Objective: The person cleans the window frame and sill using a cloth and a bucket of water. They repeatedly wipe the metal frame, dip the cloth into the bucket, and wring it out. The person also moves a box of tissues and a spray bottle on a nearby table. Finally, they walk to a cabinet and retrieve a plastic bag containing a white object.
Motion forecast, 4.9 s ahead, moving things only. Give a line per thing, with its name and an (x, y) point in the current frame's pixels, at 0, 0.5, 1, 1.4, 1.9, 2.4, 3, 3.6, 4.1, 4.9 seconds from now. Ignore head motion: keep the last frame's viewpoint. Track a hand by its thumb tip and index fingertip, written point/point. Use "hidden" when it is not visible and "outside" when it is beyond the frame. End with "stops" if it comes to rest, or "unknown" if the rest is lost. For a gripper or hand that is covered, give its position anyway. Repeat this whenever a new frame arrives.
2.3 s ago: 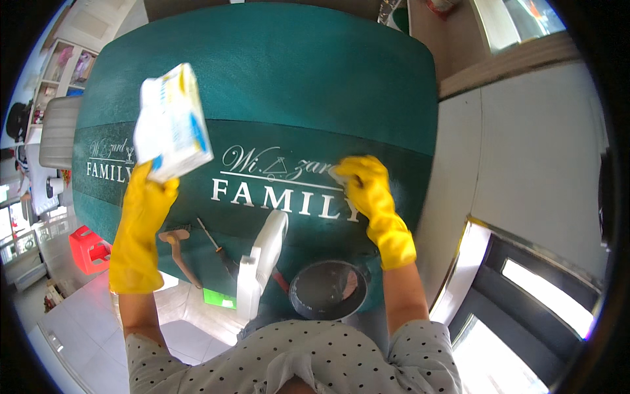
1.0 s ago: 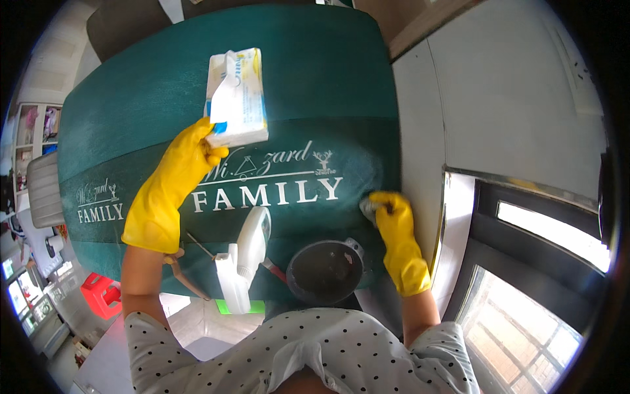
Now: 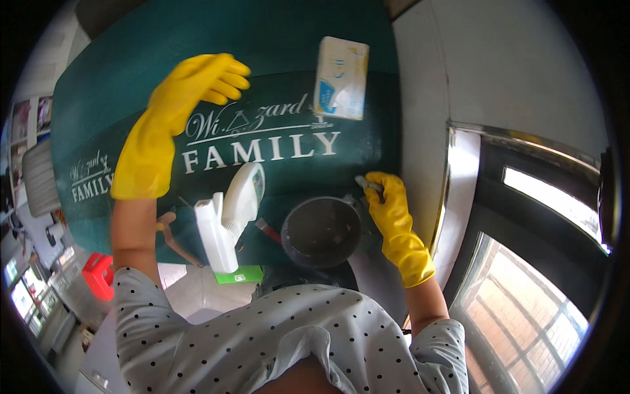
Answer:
small grey cleaning cloth: (369, 185) (243, 115) (240, 77) (271, 171) (297, 159) (368, 204) (355, 236) (314, 245) (303, 204) (311, 257)
white spray bottle: (236, 209) (236, 209) (228, 233) (162, 247) (224, 193) stops
grey plastic bucket: (321, 232) (321, 232) (321, 232) (321, 232) (321, 232) (321, 232) (318, 226) (235, 275) (219, 295) (215, 295)
left hand: (221, 57)/(240, 72) (235, 235)/(209, 184) (248, 248)/(220, 215) (180, 248)/(133, 222) (246, 201)/(222, 171) (281, 258)/(272, 233) (299, 238)/(300, 226) (233, 296)/(223, 283) (218, 312)/(220, 300) (217, 313)/(218, 301)
right hand: (369, 188)/(370, 178) (248, 115)/(247, 108) (240, 74)/(241, 67) (278, 163)/(264, 167) (304, 155)/(291, 154) (372, 206)/(366, 196) (359, 229)/(358, 221) (318, 246)/(313, 239) (316, 207)/(303, 205) (316, 253)/(307, 251)

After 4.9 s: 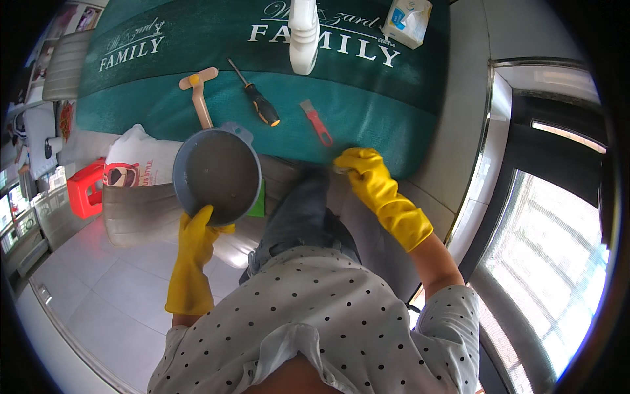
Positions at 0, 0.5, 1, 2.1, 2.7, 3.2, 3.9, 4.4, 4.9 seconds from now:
small grey cleaning cloth: (343, 168) (331, 158) (380, 88) (397, 95) (414, 177) (372, 107) (385, 112) (398, 117) (383, 117)
grey plastic bucket: (218, 176) (229, 173) (305, 146) (339, 146) (365, 124) (387, 117) (394, 117) stops
left hand: (208, 207)/(213, 198) (214, 203)/(216, 194) (269, 164)/(263, 157) (299, 156)/(295, 146) (329, 133)/(330, 132) (357, 128)/(360, 125) (338, 125)/(346, 116) (365, 112)/(375, 108) (390, 94)/(406, 103)
right hand: (349, 165)/(341, 159) (340, 164)/(334, 153) (388, 93)/(390, 82) (407, 103)/(407, 87) (413, 187)/(420, 170) (366, 116)/(364, 100) (363, 110)/(365, 98) (397, 120)/(393, 102) (378, 124)/(386, 107)

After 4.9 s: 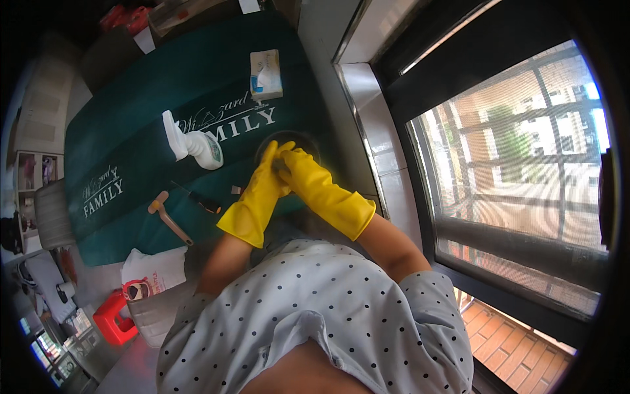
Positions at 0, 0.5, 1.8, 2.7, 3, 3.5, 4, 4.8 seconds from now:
small grey cleaning cloth: (281, 164) hidden (299, 168) hidden hidden (300, 156) (358, 76) (353, 71)
left hand: (273, 147)/(293, 142) (283, 151)/(293, 148) (287, 155)/(294, 150) (283, 156)/(297, 161) (280, 158)/(294, 161) (303, 152)/(308, 138) (353, 82)/(350, 72) (352, 75)/(356, 61)
right hand: (278, 173)/(280, 156) (285, 172)/(285, 164) (306, 172)/(302, 164) (287, 195)/(287, 169) (289, 182)/(288, 176) (320, 185)/(320, 176) (371, 214)/(370, 204) (389, 285)/(391, 273)

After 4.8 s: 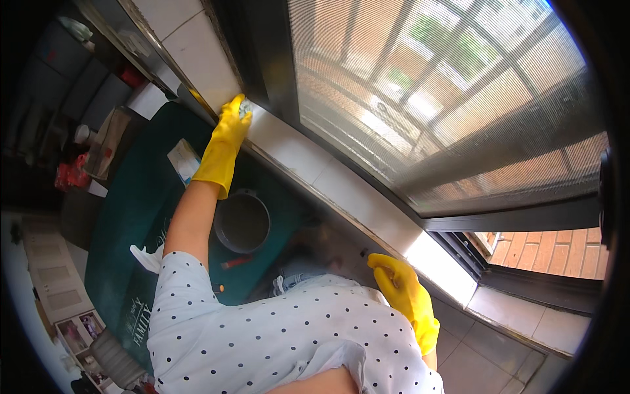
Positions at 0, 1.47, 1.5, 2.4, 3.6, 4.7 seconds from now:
small grey cleaning cloth: (244, 108) (263, 100) (262, 100) (240, 98) (263, 98) (220, 200)
left hand: (245, 113)/(241, 99) (262, 100)/(263, 102) (261, 100)/(260, 100) (243, 92)/(238, 96) (267, 97)/(263, 97) (215, 198)/(214, 195)
right hand: (379, 273)/(379, 260) (389, 269)/(389, 259) (388, 269)/(387, 259) (395, 276)/(394, 264) (391, 282)/(392, 271) (399, 285)/(397, 269)

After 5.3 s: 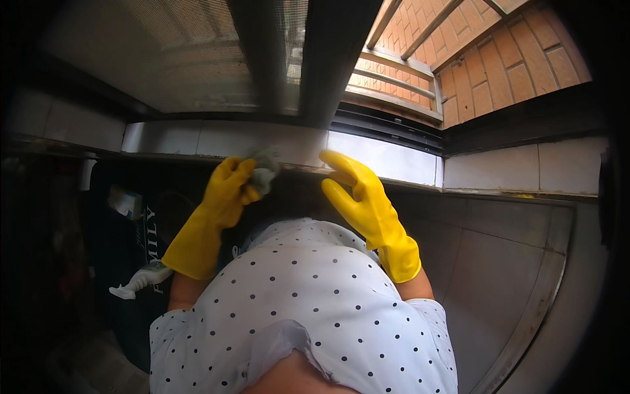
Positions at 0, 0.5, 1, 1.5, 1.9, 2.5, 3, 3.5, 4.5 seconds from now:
small grey cleaning cloth: (262, 172) (367, 161) (329, 119) (352, 130) (424, 140) (396, 124) (382, 115) (417, 147) hidden
left hand: (245, 158)/(258, 161) (330, 177)/(346, 182) (280, 152)/(285, 141) (279, 144)/(284, 134) stops
right hand: (326, 189)/(324, 158) (376, 159)/(371, 148) (338, 125)/(337, 103) (356, 129)/(356, 127) (428, 135)/(428, 137) (400, 119)/(403, 113) (383, 115)/(391, 106) (417, 149)/(420, 144) (343, 130)/(348, 127)

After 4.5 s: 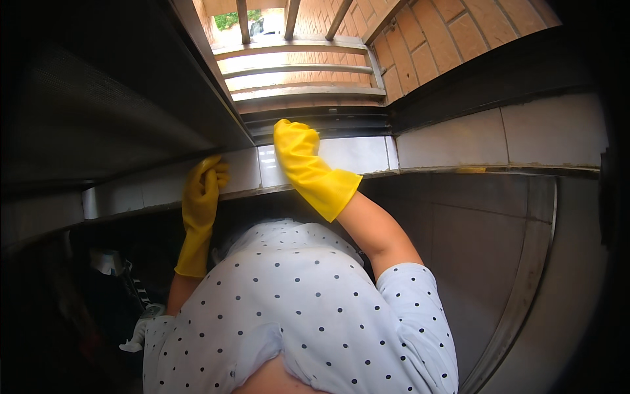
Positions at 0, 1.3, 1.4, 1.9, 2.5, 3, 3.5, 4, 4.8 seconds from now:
small grey cleaning cloth: hidden (270, 123) (275, 122) (281, 124) (272, 126) (297, 131) (293, 136) (262, 133) hidden
left hand: (214, 173)/(218, 159) (213, 170)/(215, 158) (214, 172)/(216, 159) (215, 171)/(217, 158) (214, 171)/(216, 158) (287, 143)/(294, 137) (299, 177)/(301, 145) (207, 190)/(205, 166) (201, 191)/(202, 167)
right hand: (282, 136)/(286, 130) (266, 127)/(270, 110) (278, 118)/(279, 103) (289, 128)/(282, 113) (275, 117)/(270, 111) (304, 117)/(294, 110) (295, 143)/(294, 119) (266, 136)/(260, 127) (273, 138)/(282, 132)

